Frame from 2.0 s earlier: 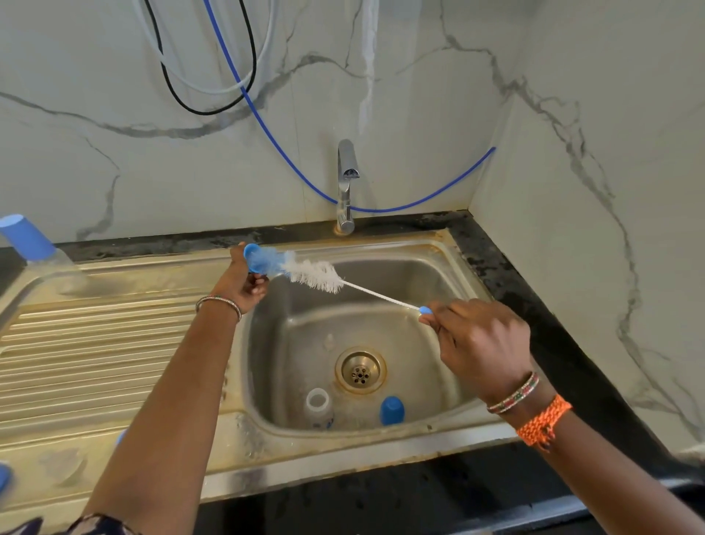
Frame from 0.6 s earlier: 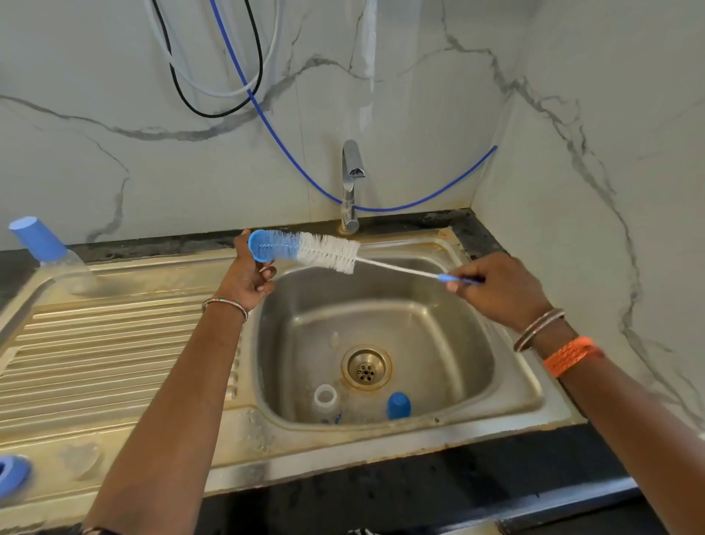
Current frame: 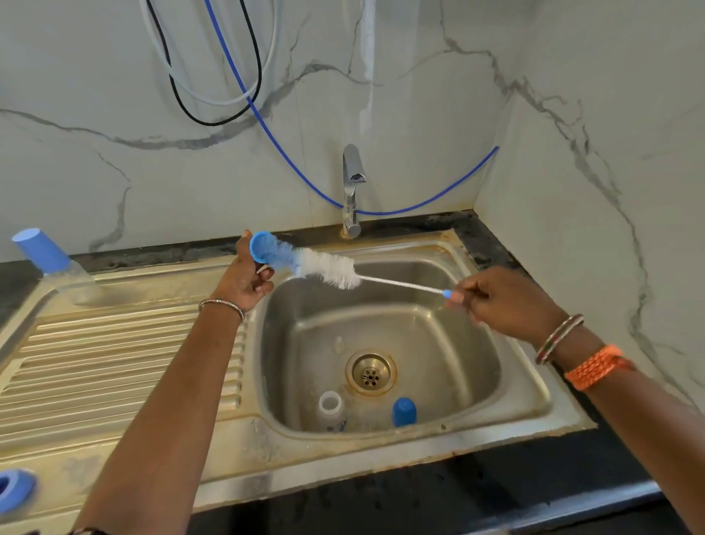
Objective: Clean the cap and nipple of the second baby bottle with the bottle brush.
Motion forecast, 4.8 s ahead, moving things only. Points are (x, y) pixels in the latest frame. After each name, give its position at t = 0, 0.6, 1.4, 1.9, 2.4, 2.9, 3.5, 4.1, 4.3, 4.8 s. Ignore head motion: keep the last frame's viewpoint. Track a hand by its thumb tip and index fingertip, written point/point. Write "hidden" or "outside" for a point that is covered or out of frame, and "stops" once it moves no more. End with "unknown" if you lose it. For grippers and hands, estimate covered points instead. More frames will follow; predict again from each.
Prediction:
blue and white bottle brush: (350, 275) (347, 280) (347, 279) (347, 289) (341, 286) (343, 288) (353, 270) (344, 285) (350, 287) (398, 287)
small blue bottle collar ring: (261, 247) (262, 248) (267, 258) (267, 260) (265, 261) (267, 259) (271, 258) (270, 256) stops
left hand: (251, 230)/(272, 251) (258, 238)/(272, 241) (264, 243)/(274, 250) (263, 246)/(271, 252) (260, 247)/(271, 254) (262, 246)/(271, 252) (267, 247)/(277, 252) (261, 244)/(278, 250) stops
right hand: (447, 293)/(443, 310) (439, 305)/(444, 324) (446, 297)/(454, 303) (440, 311)/(444, 330) (431, 306)/(437, 322) (435, 309)/(436, 317) (459, 302)/(450, 297) (433, 312)/(433, 333) (448, 310)/(444, 317) (482, 335)/(481, 359)

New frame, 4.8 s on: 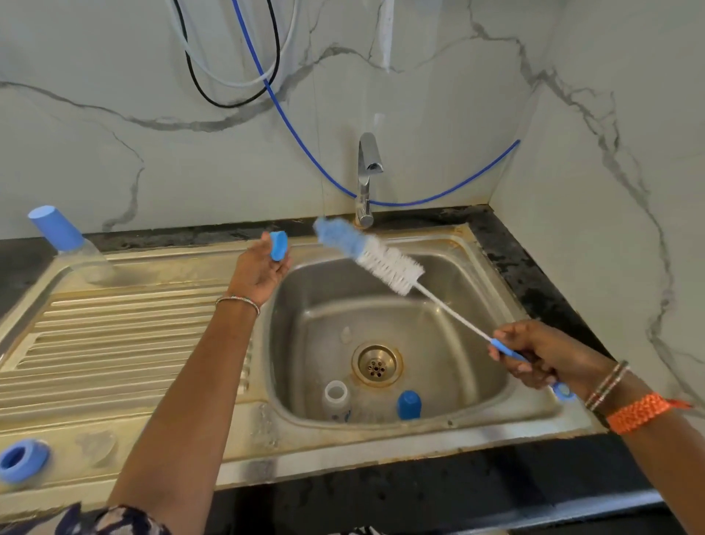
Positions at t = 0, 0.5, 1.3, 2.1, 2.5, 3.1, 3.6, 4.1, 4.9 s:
blue and white bottle brush: (411, 280) (359, 281) (368, 273) (372, 284) (358, 273) (345, 294) (343, 263) (345, 267) (358, 259)
small blue bottle collar ring: (278, 246) (327, 338) (324, 354) stops
clear bottle nipple: (345, 334) (345, 334) (329, 289) (284, 258) hidden hidden hidden hidden hidden
left hand: (272, 235)/(273, 237) (327, 340)/(330, 330) (319, 283)/(334, 288) (278, 257)/(297, 247) (278, 241)/(292, 239) (279, 261)/(290, 263) (279, 255)/(292, 255) (266, 244)/(283, 242) (260, 254)/(288, 249)
right hand: (495, 333)/(494, 357) (432, 295)/(429, 307) (430, 291)/(428, 291) (458, 306)/(454, 308) (458, 297)/(442, 281) (417, 312)/(414, 325) (446, 270)/(449, 274) (444, 295)/(450, 303) (429, 272)/(448, 275)

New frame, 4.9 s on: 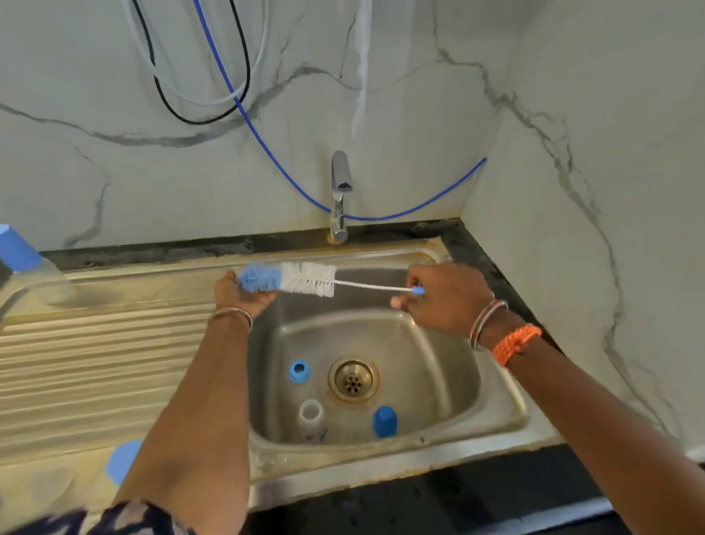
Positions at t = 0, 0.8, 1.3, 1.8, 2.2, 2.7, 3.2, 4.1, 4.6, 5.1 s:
blue and white bottle brush: (328, 280) (371, 282) (387, 298) (375, 303) (366, 320) (374, 290) (367, 297) (352, 316) (343, 303) (387, 312)
clear bottle nipple: hidden hidden hidden hidden (279, 294) hidden hidden hidden hidden (258, 309)
right hand: (398, 292)/(416, 295) (448, 275)/(453, 270) (468, 315)/(458, 330) (466, 311)/(464, 311) (448, 335)/(446, 353) (464, 315)/(462, 317) (466, 305)/(466, 305) (430, 339)/(434, 348) (434, 307)/(432, 309) (450, 341)/(461, 357)

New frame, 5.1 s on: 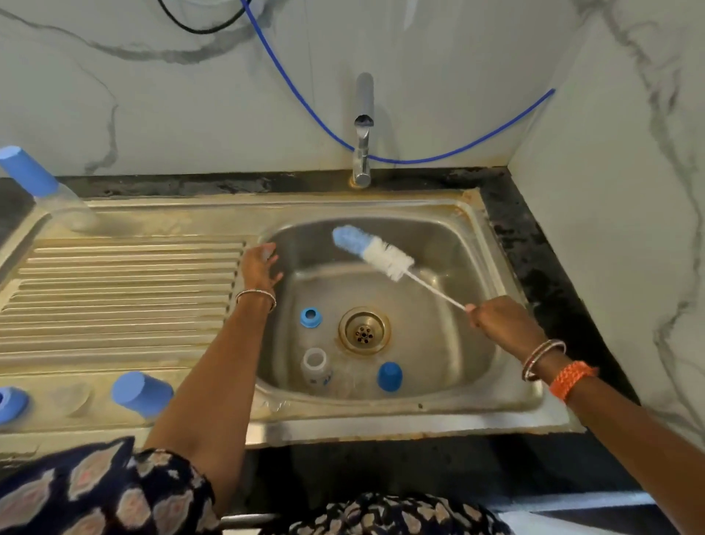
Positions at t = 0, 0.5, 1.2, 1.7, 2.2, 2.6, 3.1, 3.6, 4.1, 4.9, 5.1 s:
blue and white bottle brush: (402, 269) (368, 205) (380, 226) (386, 237) (371, 242) (377, 256) (356, 251) (359, 270) (355, 277) (355, 270) (353, 263)
clear bottle nipple: (268, 253) (320, 283) hidden hidden (321, 298) stops
small blue bottle cap: (390, 376) (390, 376) (390, 376) (399, 341) (294, 244) (276, 231) (266, 236) (263, 238) (263, 237) (269, 247) (264, 247)
left hand: (271, 245)/(279, 241) (321, 294)/(324, 288) (389, 341)/(387, 334) (403, 341)/(396, 334) (282, 238)/(308, 245) (263, 217)/(287, 228) (256, 227)/(271, 229) (250, 232)/(270, 230) (252, 210)/(263, 218) (257, 226)/(265, 236) (253, 225)/(262, 235)
right hand: (468, 308)/(478, 328) (426, 248)/(432, 260) (441, 266)/(450, 278) (450, 270)/(456, 285) (461, 275)/(454, 267) (488, 266)/(475, 261) (445, 281)/(452, 298) (439, 293)/(445, 322) (438, 305)/(440, 331) (461, 293)/(451, 286) (455, 273)/(461, 262)

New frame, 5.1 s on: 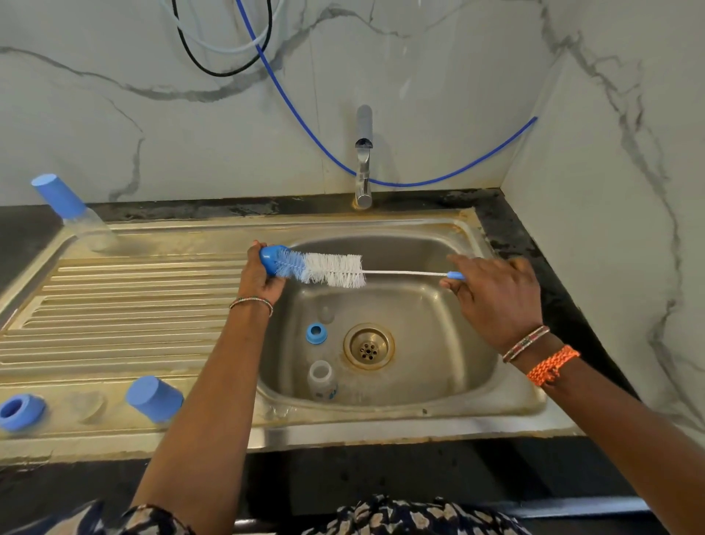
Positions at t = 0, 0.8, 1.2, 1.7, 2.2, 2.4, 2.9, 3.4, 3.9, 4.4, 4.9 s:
blue and white bottle brush: (356, 271) (353, 274) (348, 285) (350, 277) (362, 273) (352, 286) (356, 298) (359, 296) (357, 292) (404, 283) (532, 270)
small blue bottle cap: (273, 260) (274, 266) (271, 267) (271, 264) (280, 267) (271, 256) (284, 270) (289, 278) (291, 276) (284, 273) (428, 290)
left hand: (264, 240)/(271, 250) (273, 246)/(273, 252) (271, 249)/(273, 252) (271, 247)/(272, 250) (284, 250)/(285, 254) (276, 238)/(276, 240) (287, 253)/(288, 256) (296, 261)/(293, 266) (290, 254)/(297, 268) (266, 258)/(288, 262) (428, 277)/(437, 295)
right hand: (452, 278)/(457, 268) (448, 301)/(447, 313) (447, 306)/(442, 317) (452, 288)/(441, 285) (474, 280)/(457, 274) (445, 322)/(446, 346) (445, 323)/(452, 344) (454, 316)/(453, 323) (447, 310)/(449, 314) (481, 334)/(487, 361) (582, 335)/(581, 354)

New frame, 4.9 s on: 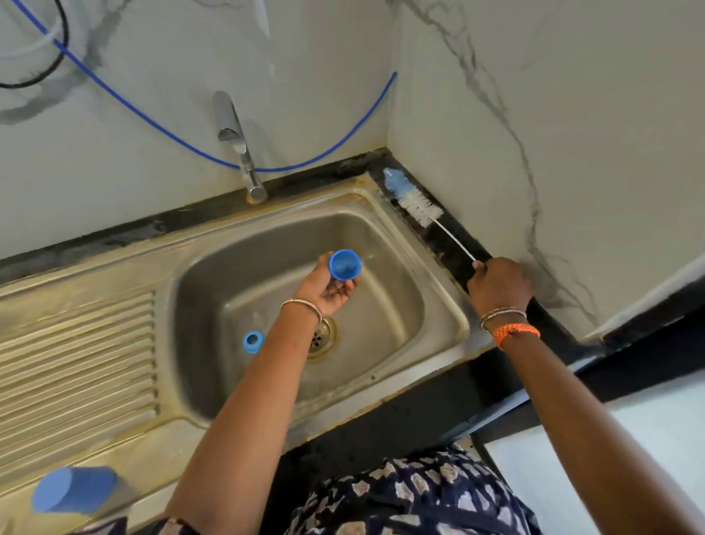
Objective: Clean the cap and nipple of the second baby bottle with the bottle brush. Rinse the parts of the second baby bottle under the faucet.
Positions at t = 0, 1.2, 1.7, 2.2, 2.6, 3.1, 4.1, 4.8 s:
small blue bottle cap: (345, 265) (326, 362) stops
small clear printed baby bottle: (268, 387) (268, 387) (271, 383) (269, 287) (265, 233) (261, 241) (263, 253) (266, 256)
left hand: (341, 252)/(355, 266) (282, 383)/(273, 375) (260, 372)/(250, 364) (256, 281)/(250, 287) (255, 229)/(253, 231) (256, 231)/(251, 230) (257, 241)/(257, 240) (258, 243)/(259, 244)
right hand: (481, 262)/(485, 278) (331, 377)/(311, 348) (318, 307)/(312, 311) (275, 209)/(272, 212) (250, 179)/(246, 181) (246, 185)/(247, 189) (250, 187)/(248, 192) (251, 192)/(248, 192)

